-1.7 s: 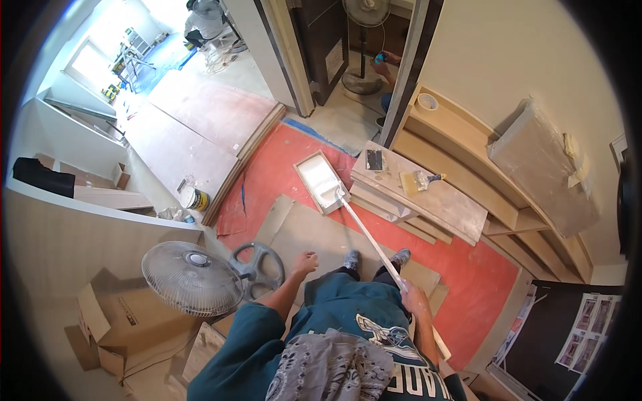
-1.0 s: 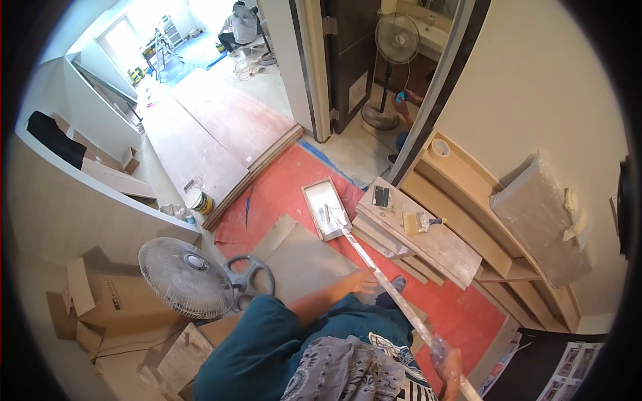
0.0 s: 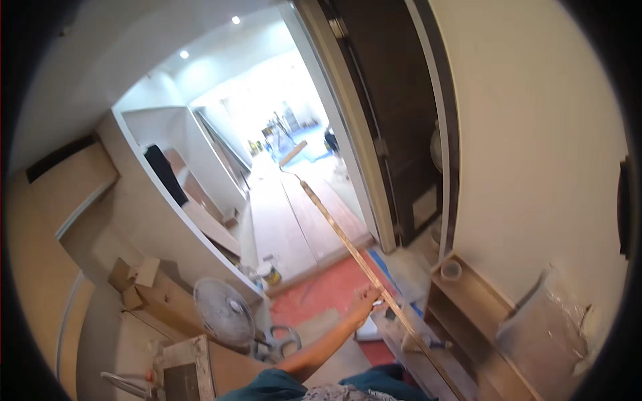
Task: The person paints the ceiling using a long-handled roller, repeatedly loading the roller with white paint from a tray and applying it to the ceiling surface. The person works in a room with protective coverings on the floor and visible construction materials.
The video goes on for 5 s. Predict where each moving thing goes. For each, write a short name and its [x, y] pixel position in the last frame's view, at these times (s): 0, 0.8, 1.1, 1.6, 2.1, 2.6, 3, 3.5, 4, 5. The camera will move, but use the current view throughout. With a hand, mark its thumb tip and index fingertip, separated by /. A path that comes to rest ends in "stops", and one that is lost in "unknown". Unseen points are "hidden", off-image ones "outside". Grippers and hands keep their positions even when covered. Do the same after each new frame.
paint roller on a long wooden pole: [359, 261] [383, 93] [398, 74] [392, 72] [376, 70] [337, 62] [346, 65] [352, 66] [346, 63] [392, 75]
left hand: [380, 289]/[382, 290] [405, 124]/[379, 107] [423, 106]/[407, 93] [417, 102]/[404, 92] [393, 90]/[383, 86] [340, 66]/[338, 67] [352, 74]/[347, 74] [355, 74]/[355, 75] [351, 69]/[345, 69] [430, 113]/[409, 100]
right hand: outside/[475, 399] [456, 262]/[457, 244] [475, 234]/[473, 218] [465, 207]/[467, 192] [447, 189]/[448, 176] [394, 133]/[396, 123] [407, 146]/[408, 137] [409, 147]/[412, 138] [404, 135]/[407, 126] [473, 228]/[478, 211]

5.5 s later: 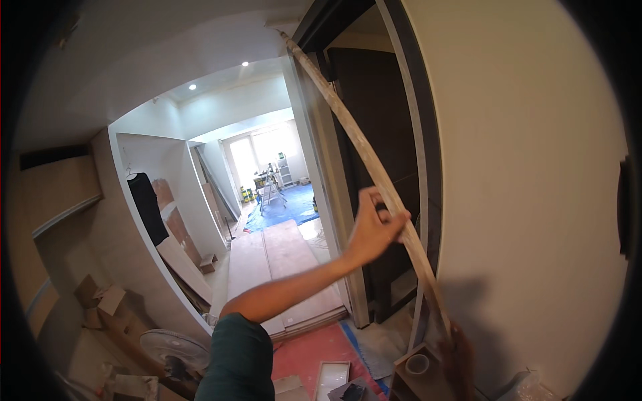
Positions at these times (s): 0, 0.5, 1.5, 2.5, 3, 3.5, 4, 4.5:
paint roller on a long wooden pole: [368, 157] [317, 130] [344, 151] [343, 167] [271, 248] [292, 390] outside outside
left hand: [406, 212]/[385, 191] [333, 140]/[332, 145] [366, 180]/[356, 171] [378, 211]/[360, 196] [299, 262]/[298, 271] outside outside outside
right hand: [438, 340]/[448, 321] [375, 233]/[381, 219] [411, 301]/[419, 285] [416, 354]/[429, 337] outside/[383, 388] outside unknown

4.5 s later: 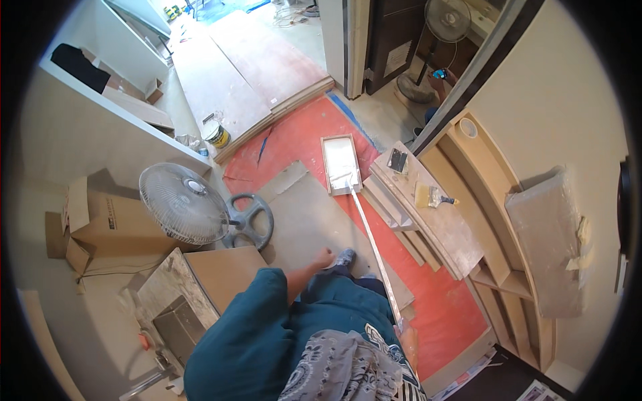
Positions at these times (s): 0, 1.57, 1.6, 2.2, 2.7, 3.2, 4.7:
paint roller on a long wooden pole: [374, 247] [360, 228] [360, 227] [359, 227] [353, 209] [356, 216] [357, 215]
left hand: [333, 255]/[331, 257] [276, 269]/[275, 269] [276, 269]/[275, 268] [275, 258]/[276, 258] [271, 259]/[271, 259] [279, 259]/[278, 258] [276, 256]/[277, 255]
right hand: [395, 327]/[401, 318] [379, 294]/[381, 278] [378, 294]/[381, 279] [373, 292]/[376, 275] [363, 265]/[368, 249] [370, 275]/[374, 258] [371, 274]/[374, 258]

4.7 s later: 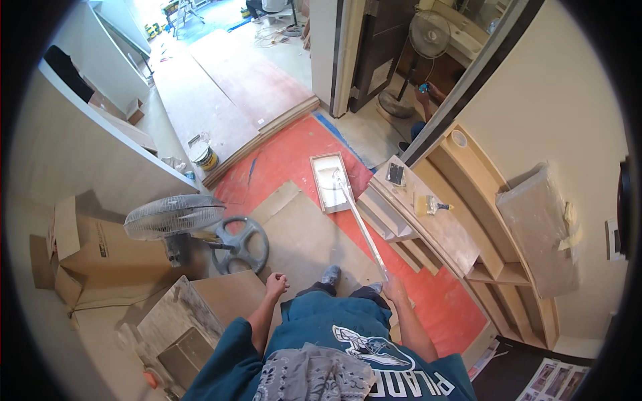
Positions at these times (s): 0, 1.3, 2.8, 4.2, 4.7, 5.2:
paint roller on a long wooden pole: [364, 229] [365, 231] [380, 249] [176, 75] [29, 223] hidden
left hand: [283, 277]/[283, 276] [281, 273]/[281, 273] [370, 270]/[366, 268] [301, 242]/[306, 224] [255, 327]/[239, 317] [256, 351]/[238, 343]
right hand: [384, 283]/[385, 268] [386, 288]/[387, 272] [415, 337]/[417, 322] [348, 267]/[345, 252] [98, 322]/[64, 279] [109, 367]/[65, 334]

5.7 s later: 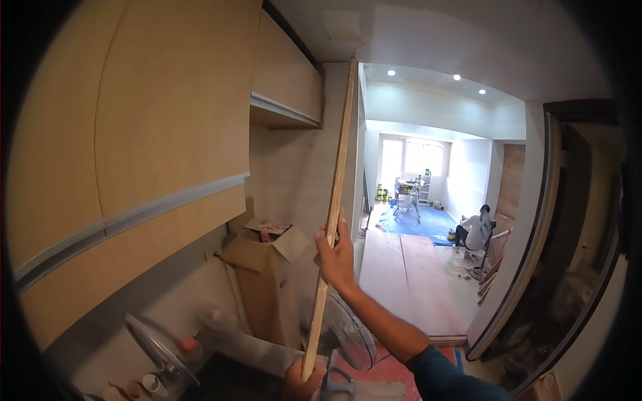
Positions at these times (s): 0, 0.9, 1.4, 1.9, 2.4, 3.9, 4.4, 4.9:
paint roller on a long wooden pole: [336, 195] [332, 185] [331, 216] [326, 224] [324, 190] [288, 226] [284, 215] [294, 168]
left hand: [319, 370]/[314, 363] [314, 348]/[310, 346] outside outside [298, 352]/[304, 354] outside outside [255, 299]/[267, 301]
right hand: [318, 234]/[339, 208] [314, 202]/[329, 191] [308, 297]/[329, 269] [297, 312]/[320, 280] [309, 214]/[315, 206] [236, 311]/[273, 274] [255, 279]/[273, 252] [284, 178]/[295, 172]

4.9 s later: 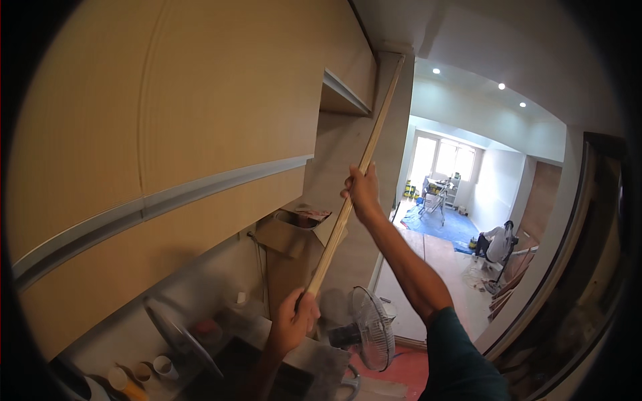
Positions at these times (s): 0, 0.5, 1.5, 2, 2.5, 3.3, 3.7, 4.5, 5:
paint roller on a long wooden pole: [366, 158] [376, 150] [345, 225] [386, 228] [392, 191] [425, 159] [437, 207] [429, 237] [429, 184]
left hand: [309, 294]/[319, 296] [332, 276]/[338, 283] outside outside [337, 365]/[339, 364] [413, 296]/[405, 296] outside/[365, 392] outside [371, 351]/[378, 349]
right hand: [350, 167]/[359, 161] [363, 158]/[373, 151] [293, 313]/[329, 273] [337, 327]/[368, 287] [372, 210]/[385, 195] [414, 169]/[415, 166] [417, 259]/[418, 249] [396, 311]/[415, 278] [413, 202]/[416, 192]

